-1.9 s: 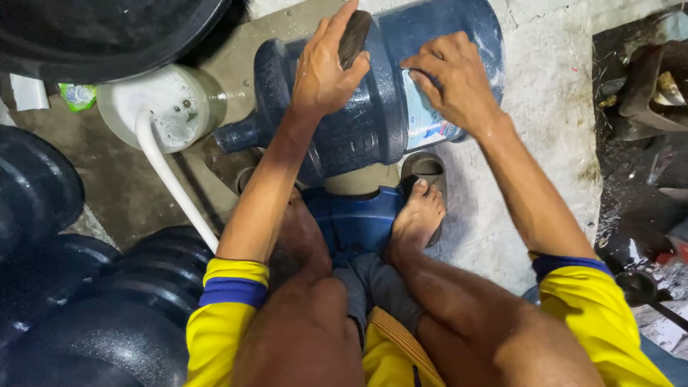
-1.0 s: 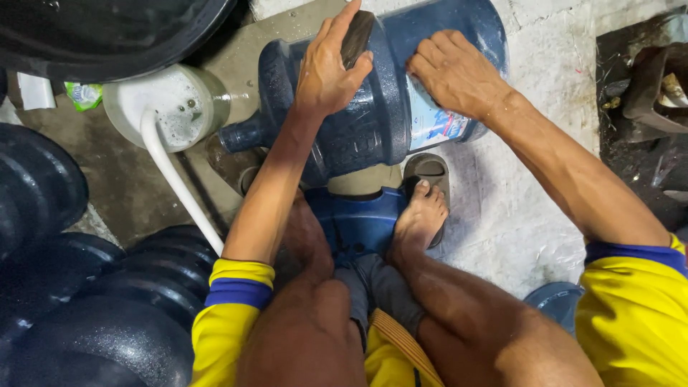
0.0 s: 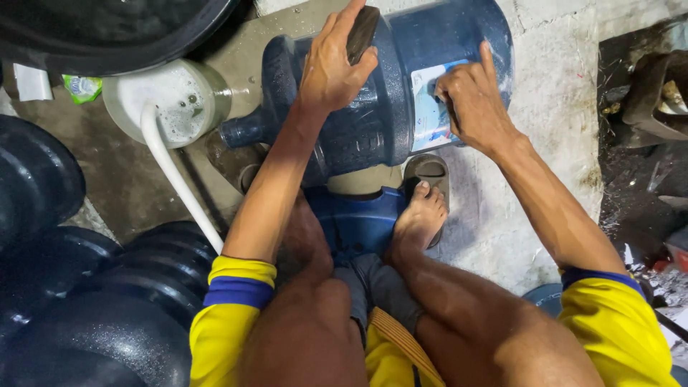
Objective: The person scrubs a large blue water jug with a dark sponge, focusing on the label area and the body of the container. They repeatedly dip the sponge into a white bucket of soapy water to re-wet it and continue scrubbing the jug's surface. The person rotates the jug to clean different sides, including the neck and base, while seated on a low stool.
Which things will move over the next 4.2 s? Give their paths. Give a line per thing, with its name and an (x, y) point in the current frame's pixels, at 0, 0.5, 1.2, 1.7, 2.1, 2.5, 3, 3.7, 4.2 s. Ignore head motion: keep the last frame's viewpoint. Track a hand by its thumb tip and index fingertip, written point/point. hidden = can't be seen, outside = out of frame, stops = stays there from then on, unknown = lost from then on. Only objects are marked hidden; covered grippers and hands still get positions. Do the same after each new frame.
large blue water jug with label: (382, 88) (381, 87) (383, 94) (383, 84) (385, 69) (383, 70) stops
dark scrubbing sponge: (362, 33) (361, 29) (364, 29) (411, 56) (399, 16) (396, 16) stops
left hand: (371, 50)/outside (371, 44)/outside (373, 46)/outside (416, 75)/(409, 17) (406, 40)/outside (406, 35)/outside (405, 29)/outside (405, 23)/outside (405, 18)/outside
right hand: (456, 93)/(447, 99) (431, 106)/(428, 79) (445, 118)/(441, 114) (444, 81)/(433, 84) (445, 68)/(437, 48) (435, 57)/(435, 61) (451, 80)/(447, 84) (491, 123)/(473, 125) (559, 130)/(559, 108)

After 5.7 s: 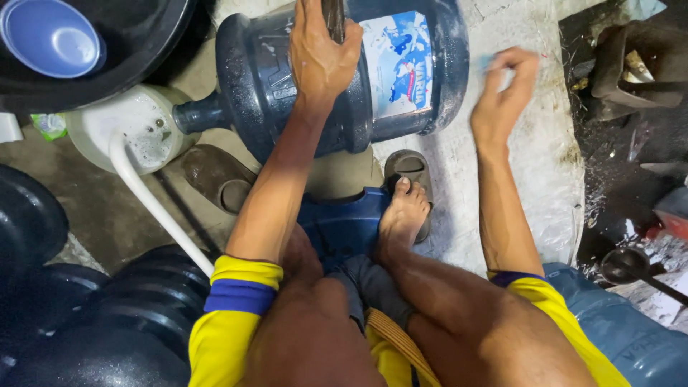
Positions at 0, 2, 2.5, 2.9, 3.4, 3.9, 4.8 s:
right hand: (499, 67)/(494, 64) (596, 179)/(610, 176) (391, 88)/(394, 51) (398, 83)/(415, 44) (410, 90)/(418, 60) (407, 63)/(410, 65) (411, 76)/(408, 58)

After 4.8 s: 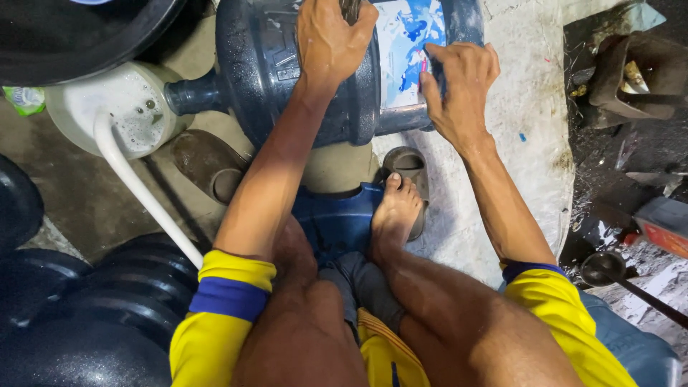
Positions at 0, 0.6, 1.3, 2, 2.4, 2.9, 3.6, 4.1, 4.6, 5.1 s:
right hand: (429, 72)/(426, 53) (436, 75)/(432, 82) (441, 90)/(435, 97) (460, 92)/(449, 83) (421, 86)/(421, 70) (464, 78)/(465, 77) (396, 88)/(402, 87) (393, 92)/(402, 82) (400, 87)/(404, 90) (442, 27)/outside

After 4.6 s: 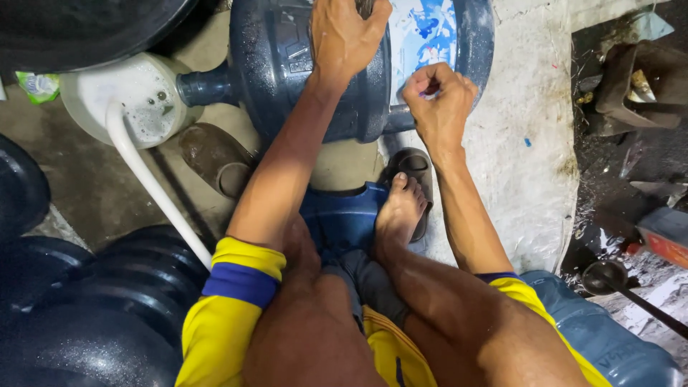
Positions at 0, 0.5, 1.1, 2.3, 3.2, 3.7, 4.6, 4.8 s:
large blue water jug with label: (353, 60) (355, 64) (359, 62) (359, 56) (360, 35) (369, 33) (355, 44) (354, 45)
dark scrubbing sponge: (364, 8) outside hidden hidden (401, 28) (424, 39) (401, 12) (401, 14)
right hand: (409, 86)/(414, 88) (453, 28)/outside (461, 37)/(498, 24) (487, 26)/(495, 13) outside (474, 45)/(465, 29) (460, 68)/(455, 79) (451, 85)/(449, 95)

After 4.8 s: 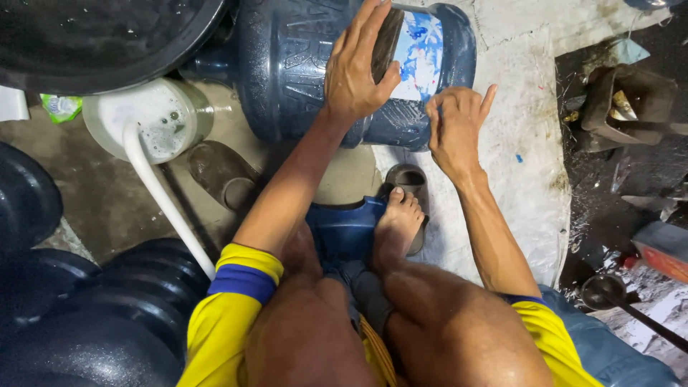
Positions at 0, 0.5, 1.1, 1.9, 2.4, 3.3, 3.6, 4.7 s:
dark scrubbing sponge: (386, 44) (387, 42) (386, 50) (386, 64) (386, 79) (387, 78) (409, 105) hidden
left hand: (394, 64)/(387, 7) (395, 63)/(387, 3) (394, 71)/(386, 13) (393, 81)/(387, 28) (397, 91)/(387, 42) (398, 92)/(387, 43) (413, 112)/(415, 69) (422, 123)/(440, 78)
right hand: (434, 105)/(433, 114) (455, 125)/(452, 115) (467, 83)/(458, 73) (411, 44)/(416, 16) (413, 59)/(419, 26) (423, 112)/(430, 72) (461, 72)/(479, 43) (472, 58)/(480, 39)

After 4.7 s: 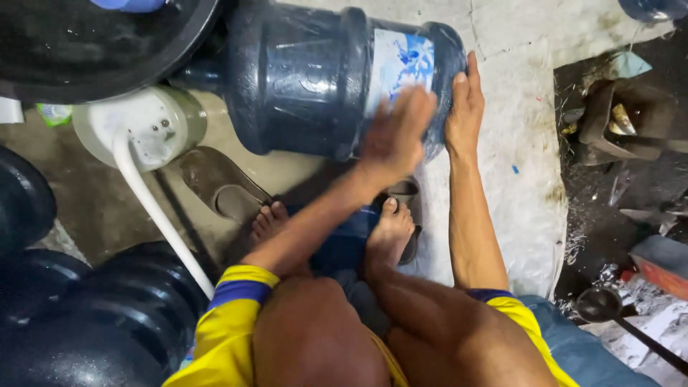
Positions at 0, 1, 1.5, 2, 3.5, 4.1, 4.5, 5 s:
large blue water jug with label: (339, 84) (378, 73) (366, 84) (369, 84) (363, 85) (364, 94) (370, 90) (352, 99)
dark scrubbing sponge: hidden (155, 120) (179, 125) (164, 131) (296, 115) (304, 92) (281, 133) (194, 129)
left hand: (412, 139)/(430, 96) (166, 124)/(159, 116) (185, 114)/(188, 119) (173, 120)/(171, 88) (318, 109)/(301, 70) (321, 98)/(306, 59) (296, 139)/(275, 116) (202, 124)/(186, 102)
right hand: (463, 76)/(473, 56) (386, 59)/(397, 17) (383, 72)/(390, 33) (379, 76)/(385, 33) (341, 82)/(333, 53) (345, 106)/(336, 78) (345, 102)/(336, 73) (347, 89)/(338, 61)

